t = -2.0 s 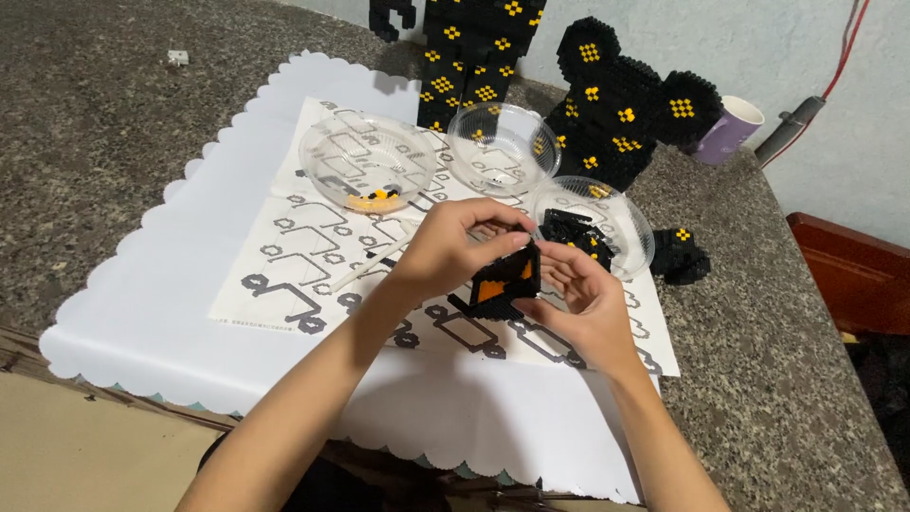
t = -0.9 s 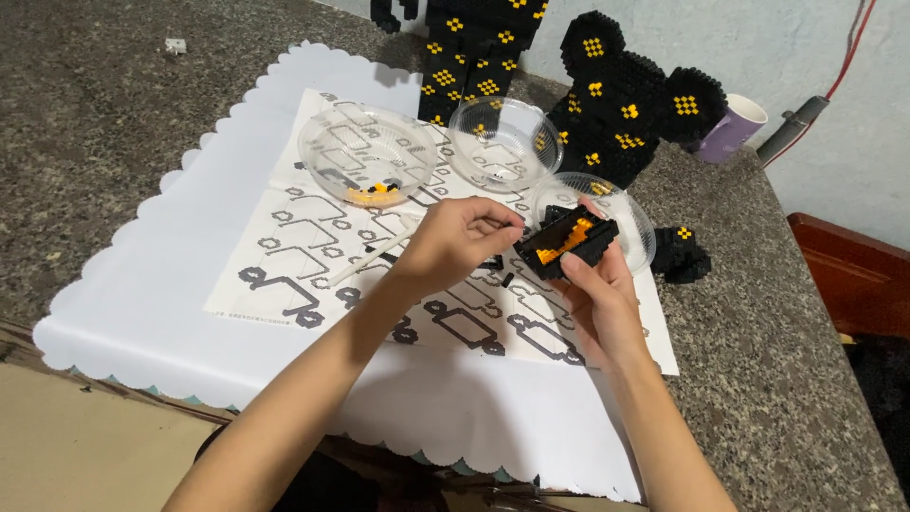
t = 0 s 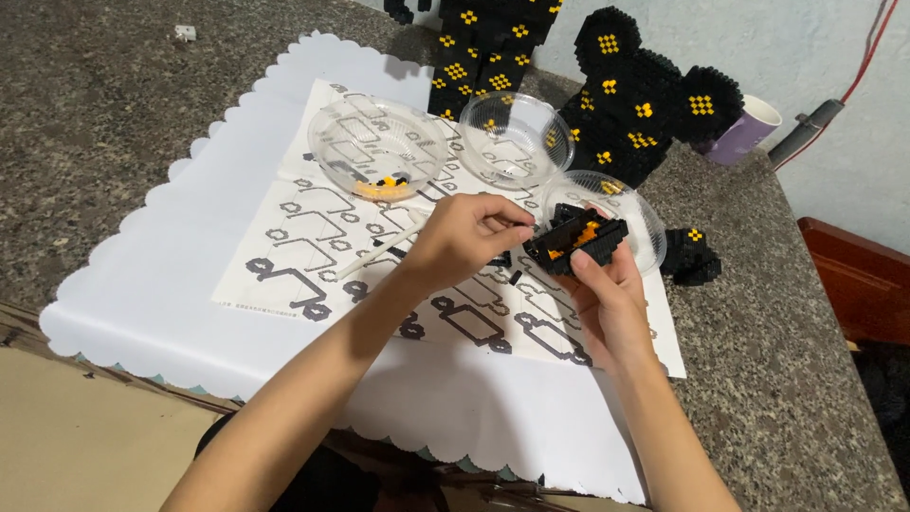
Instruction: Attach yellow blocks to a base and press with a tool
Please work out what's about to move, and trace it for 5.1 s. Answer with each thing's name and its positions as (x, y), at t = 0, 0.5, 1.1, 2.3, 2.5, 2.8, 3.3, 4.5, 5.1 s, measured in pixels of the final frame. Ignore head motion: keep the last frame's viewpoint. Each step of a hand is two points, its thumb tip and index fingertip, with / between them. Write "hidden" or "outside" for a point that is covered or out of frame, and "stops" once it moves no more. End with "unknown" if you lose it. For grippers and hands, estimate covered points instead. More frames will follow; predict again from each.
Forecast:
left hand: (522, 234)/(528, 224) (525, 232)/(530, 221) (527, 233)/(533, 227) (532, 240)/(535, 230) (527, 241)/(531, 229) (528, 242)/(533, 232) (529, 241)/(531, 225) (552, 264)/(553, 247) (497, 224)/(505, 206)
right hand: (571, 254)/(581, 216) (585, 251)/(588, 219) (577, 250)/(585, 215) (597, 246)/(590, 217) (588, 247)/(588, 218) (585, 248)/(590, 218) (588, 248)/(587, 222) (580, 245)/(601, 215) (577, 250)/(602, 207)

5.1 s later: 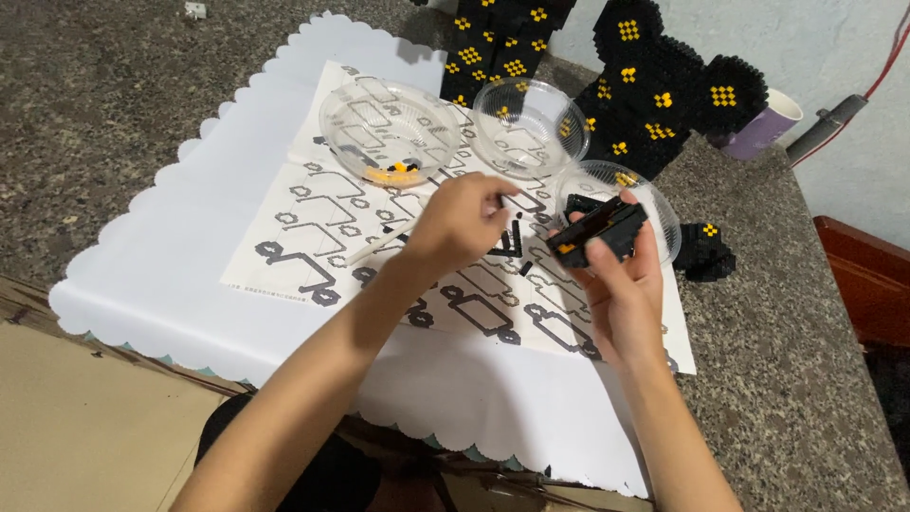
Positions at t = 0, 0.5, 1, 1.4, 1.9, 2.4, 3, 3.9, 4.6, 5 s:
black and yellow hollow block assembly: (597, 233) (523, 270) (489, 291) (488, 284) (482, 276) (483, 275) (491, 268) (497, 267) (500, 266) (505, 264)
small white mallet: (387, 239) (394, 231) (400, 224) (475, 301) (516, 301) (503, 297) (498, 315) (521, 304) (504, 303) (520, 294)
left hand: (507, 214)/(516, 195) (480, 243)/(483, 229) (377, 239)/(383, 218) (428, 317)/(447, 306) (458, 330)/(492, 295) (447, 326)/(480, 294) (441, 341)/(476, 309) (456, 343)/(503, 292) (447, 340)/(482, 293) (458, 337)/(486, 286)
right hand: (590, 243)/(617, 198) (500, 293)/(547, 237) (491, 329)/(513, 253) (503, 324)/(504, 295) (494, 320)/(499, 293) (498, 317)/(502, 294) (497, 312)/(508, 299) (505, 311)/(506, 295) (512, 308)/(514, 298) (516, 306)/(520, 299)

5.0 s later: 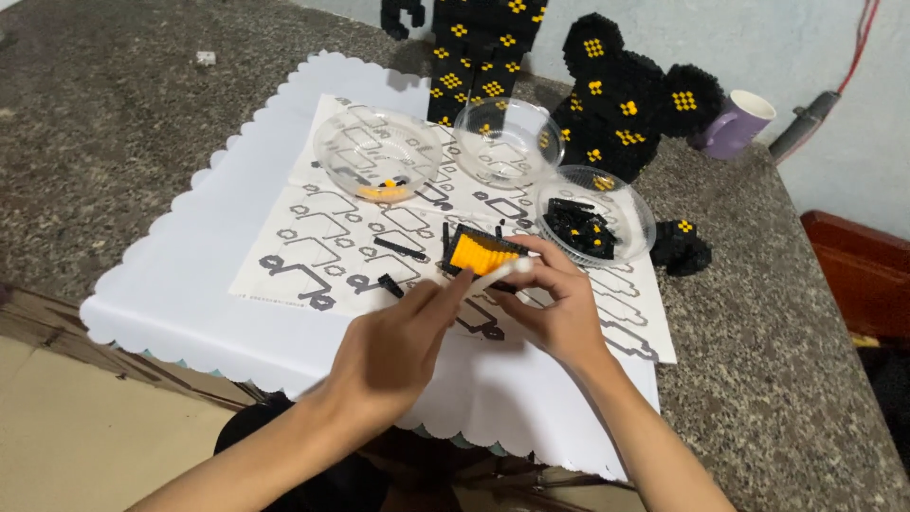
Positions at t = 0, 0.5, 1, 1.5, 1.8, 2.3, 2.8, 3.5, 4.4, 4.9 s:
black and yellow hollow block assembly: (485, 256) (482, 258) (559, 278) (552, 295) (549, 297) (544, 296) (541, 292) (535, 282) (532, 277) (536, 263)
small white mallet: (493, 277) (478, 294) (527, 262) (546, 260) (540, 260) (549, 278) (537, 272) (467, 244) (517, 224) (512, 221)
left hand: (443, 320)/(466, 273) (437, 325)/(453, 301) (489, 284)/(504, 276) (501, 305)/(520, 253) (501, 313)/(516, 254) (511, 322)/(530, 272) (505, 308)/(519, 262) (457, 264)/(483, 276) (542, 272)/(530, 241) (536, 262)/(522, 237)
right hand: (497, 294)/(499, 286) (498, 296)/(494, 272) (605, 231)/(535, 223) (584, 244)/(536, 223) (582, 243)/(526, 227) (580, 241)/(527, 224) (583, 238)/(532, 218) (575, 245)/(538, 222) (565, 236)/(538, 216) (574, 241)/(549, 231)

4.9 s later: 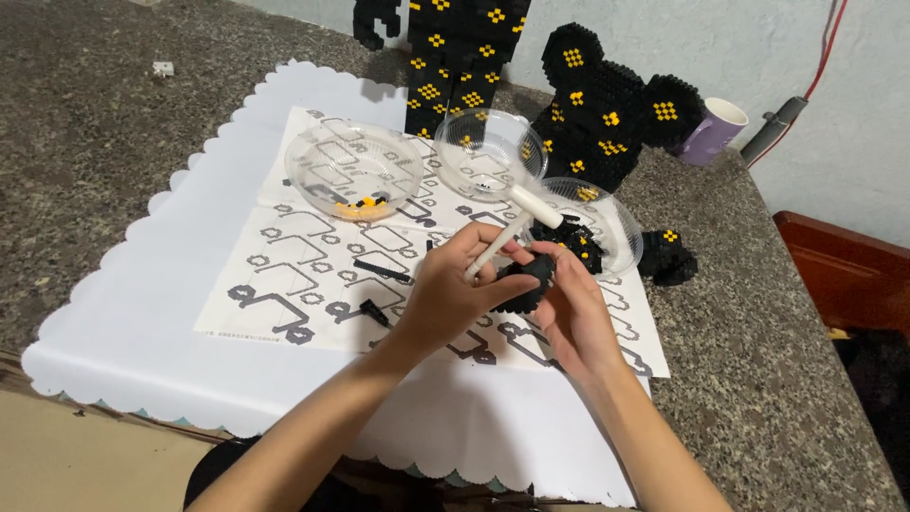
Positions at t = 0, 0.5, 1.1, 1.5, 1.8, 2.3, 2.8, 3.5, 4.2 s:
small white mallet: (499, 242) (515, 336) (500, 353) (500, 355) stops
left hand: (526, 284)/(510, 258) (540, 309)/(519, 277) (534, 300)/(521, 285) (537, 306)/(523, 291) (536, 309)/(522, 294) (538, 309)/(523, 295) (533, 304)/(513, 293) (536, 308)/(521, 305) (538, 309)/(517, 301)
right hand: (561, 258)/(535, 247) (567, 265)/(549, 264) (566, 267)/(540, 252) (563, 270)/(543, 261) (562, 267)/(544, 263) (567, 267)/(544, 265) (549, 280)/(550, 245) (559, 287)/(559, 264) (550, 287)/(564, 248)

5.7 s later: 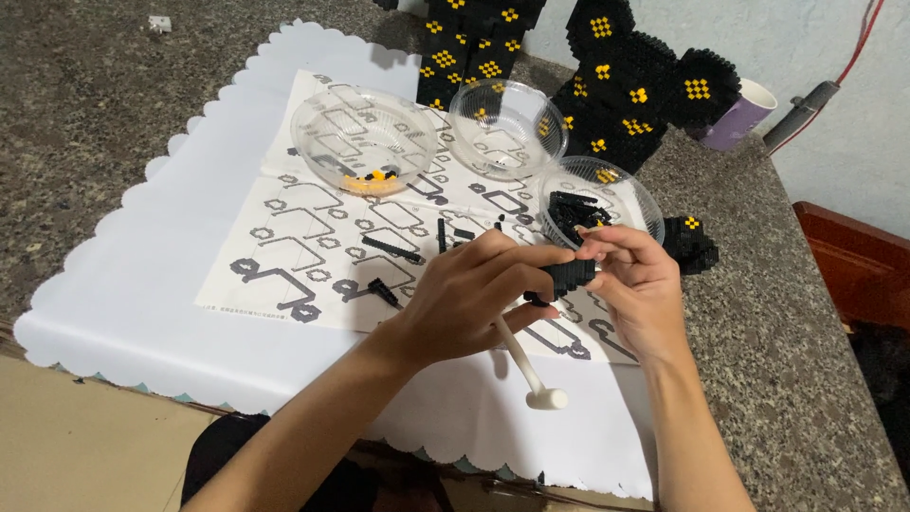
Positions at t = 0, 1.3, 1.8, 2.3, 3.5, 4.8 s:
black and yellow hollow block assembly: (560, 277) (562, 274) (548, 261) (571, 282) (570, 281) (585, 244)
small white mallet: (519, 358) (523, 357) (539, 342) (536, 235) (547, 248) hidden
left hand: (561, 303)/(549, 296) (560, 300)/(543, 297) (563, 296)/(545, 284) (532, 247)/(542, 226) (532, 264)/(547, 244) (561, 265)/(571, 227)
right hand: (580, 279)/(599, 234) (580, 285)/(612, 226) (570, 255)/(556, 212) (596, 239)/(561, 228) (602, 240)/(565, 202) (606, 285)/(583, 209)

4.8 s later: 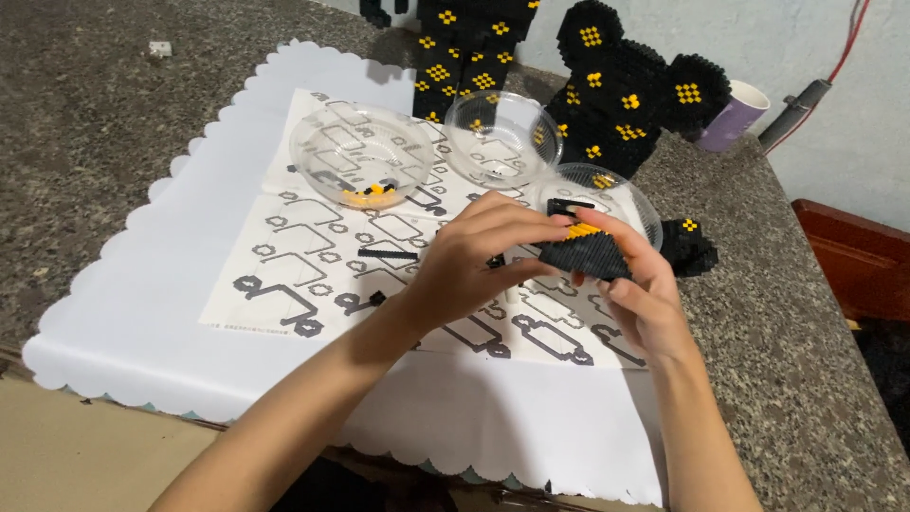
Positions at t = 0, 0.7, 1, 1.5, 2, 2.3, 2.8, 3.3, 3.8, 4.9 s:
black and yellow hollow block assembly: (586, 249) (584, 250) (580, 250) (573, 250) (563, 256) (564, 252) (572, 249) (570, 250) (646, 218) (659, 221)
clear plastic bowl of black blocks: (600, 215) (600, 215) (600, 215) (600, 215) (600, 215) (600, 215) (600, 215) (600, 215) (600, 215) (566, 230)
left hand: (563, 270)/(571, 233) (555, 269)/(560, 240) (555, 271)/(557, 241) (550, 270)/(558, 234) (539, 238)/(551, 214) (532, 233)/(552, 216) (433, 163)/(447, 145) (374, 215)/(398, 178) (410, 169)/(428, 153) (565, 301)/(531, 275)
right hand: (608, 288)/(582, 214) (596, 280)/(582, 210) (596, 278)/(582, 211) (610, 260)/(580, 211) (571, 268)/(558, 220) (572, 271)/(573, 214) (568, 274)/(575, 212) (579, 269)/(576, 220) (683, 214)/(639, 200) (688, 213)/(658, 218)

